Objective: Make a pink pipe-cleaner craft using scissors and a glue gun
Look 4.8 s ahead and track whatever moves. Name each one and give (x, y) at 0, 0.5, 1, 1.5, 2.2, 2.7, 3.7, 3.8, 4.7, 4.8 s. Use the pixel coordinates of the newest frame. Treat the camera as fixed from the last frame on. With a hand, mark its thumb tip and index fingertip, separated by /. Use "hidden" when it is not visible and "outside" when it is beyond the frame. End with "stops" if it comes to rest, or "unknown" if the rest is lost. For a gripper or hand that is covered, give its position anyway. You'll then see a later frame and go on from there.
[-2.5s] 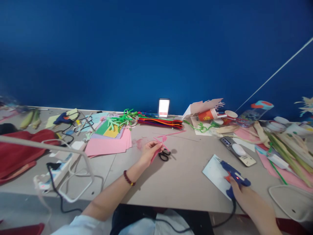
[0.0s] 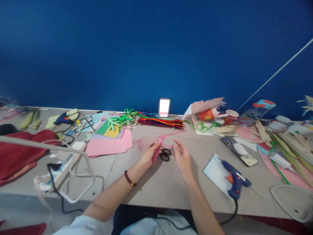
pink pipe-cleaner craft: (158, 146) (162, 148) (163, 149) (160, 146) (163, 148) (164, 147) (161, 149) (162, 149) (165, 152) (165, 152)
left hand: (162, 142)/(160, 145) (165, 144)/(163, 147) (166, 145)/(165, 148) (162, 142)/(160, 144) (165, 145)/(164, 147) (167, 147)/(166, 147) (164, 144)/(163, 146) (164, 144)/(163, 146) (168, 149)/(167, 148) (168, 149)/(167, 147)
right hand: (175, 145)/(173, 141) (169, 147)/(167, 148) (170, 146)/(169, 150) (177, 147)/(176, 142) (170, 148)/(168, 149) (170, 147)/(169, 149) (179, 147)/(176, 143) (176, 147)/(174, 144) (171, 147)/(171, 150) (171, 147)/(171, 150)

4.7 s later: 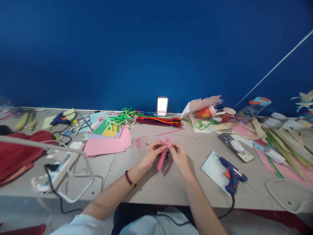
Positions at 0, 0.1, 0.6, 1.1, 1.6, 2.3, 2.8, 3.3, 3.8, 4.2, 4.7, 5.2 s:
pink pipe-cleaner craft: (164, 150) (164, 150) (163, 147) (162, 148) (162, 147) (160, 146) (158, 145) (157, 146) (160, 147) (160, 146) (158, 145) (157, 145)
left hand: (166, 147)/(165, 146) (166, 147)/(165, 146) (166, 147)/(164, 145) (164, 145)/(163, 146) (165, 144)/(163, 145) (161, 142)/(159, 142) (160, 142)/(158, 142) (158, 140)/(158, 141) (162, 143)/(160, 142) (161, 142)/(160, 143) (160, 142)/(158, 142) (159, 141)/(157, 142)
right hand: (169, 145)/(169, 148) (169, 145)/(169, 148) (169, 146)/(168, 147) (168, 146)/(167, 148) (168, 149)/(163, 142) (166, 150)/(160, 142) (165, 152)/(159, 143) (165, 150)/(161, 143) (175, 145)/(166, 142) (172, 145)/(164, 143) (162, 151)/(158, 143) (163, 151)/(159, 144)

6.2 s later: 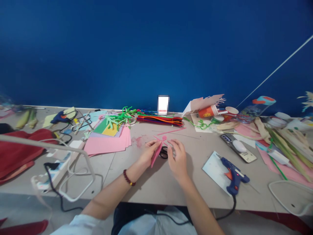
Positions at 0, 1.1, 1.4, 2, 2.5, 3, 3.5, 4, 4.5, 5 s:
right hand: (170, 147)/(167, 142) (165, 150)/(160, 143) (166, 150)/(161, 143) (167, 147)/(166, 144) (167, 146)/(166, 147) (169, 148)/(168, 148) (173, 144)/(173, 144) (172, 144)/(174, 145) (175, 138)/(175, 136) (173, 138)/(176, 137)

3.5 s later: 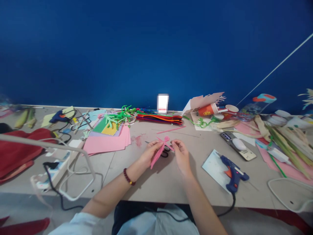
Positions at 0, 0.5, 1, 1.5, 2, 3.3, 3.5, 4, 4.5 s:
pink pipe-cleaner craft: (161, 148) (158, 145) (158, 142) (159, 142) (159, 143) (158, 142) (158, 141) (160, 137) (161, 139)
left hand: (164, 143)/(163, 144) (161, 139)/(158, 140) (161, 140)/(159, 138) (161, 140)/(159, 138) (163, 141)/(160, 139) (161, 139)/(157, 138) (161, 140)/(157, 138) (160, 139)/(160, 139) (157, 140)/(160, 139)
right hand: (173, 143)/(172, 142) (172, 143)/(173, 143) (175, 137)/(175, 135) (172, 136)/(175, 135) (169, 139)/(172, 140) (174, 137)/(179, 136) (174, 137)/(175, 133) (169, 140)/(169, 136) (171, 138)/(172, 135)

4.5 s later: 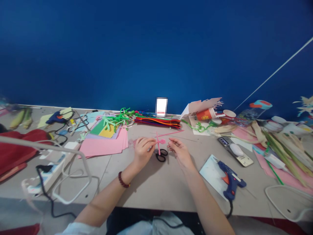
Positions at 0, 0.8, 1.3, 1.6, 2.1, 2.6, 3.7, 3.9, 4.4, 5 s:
pink pipe-cleaner craft: (158, 144) (162, 147) (163, 147) (163, 146) (168, 137) (164, 139) (166, 143) (166, 143) (163, 145) (162, 147)
left hand: (155, 144)/(158, 144) (158, 148)/(161, 148) (159, 149)/(163, 145) (161, 149)/(162, 140) (155, 146)/(157, 138) (155, 146)/(151, 131) (155, 140)/(156, 141) (159, 145)/(158, 144) (161, 149)/(162, 146) (159, 148)/(162, 147)
right hand: (169, 143)/(170, 140) (163, 147)/(163, 148) (164, 147)/(166, 151) (164, 146)/(167, 150) (172, 140)/(172, 140) (171, 141)/(171, 140) (173, 141)/(173, 137) (173, 141)/(174, 136) (166, 144)/(167, 140) (164, 146)/(164, 142)

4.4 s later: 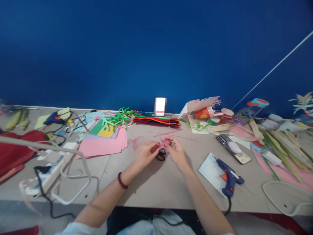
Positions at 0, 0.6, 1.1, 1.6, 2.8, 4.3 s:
right hand: (165, 143)/(166, 139) (163, 145)/(163, 141) (163, 146)/(163, 142) (162, 146)/(162, 142) (161, 147)/(161, 145) (161, 147)/(159, 144)

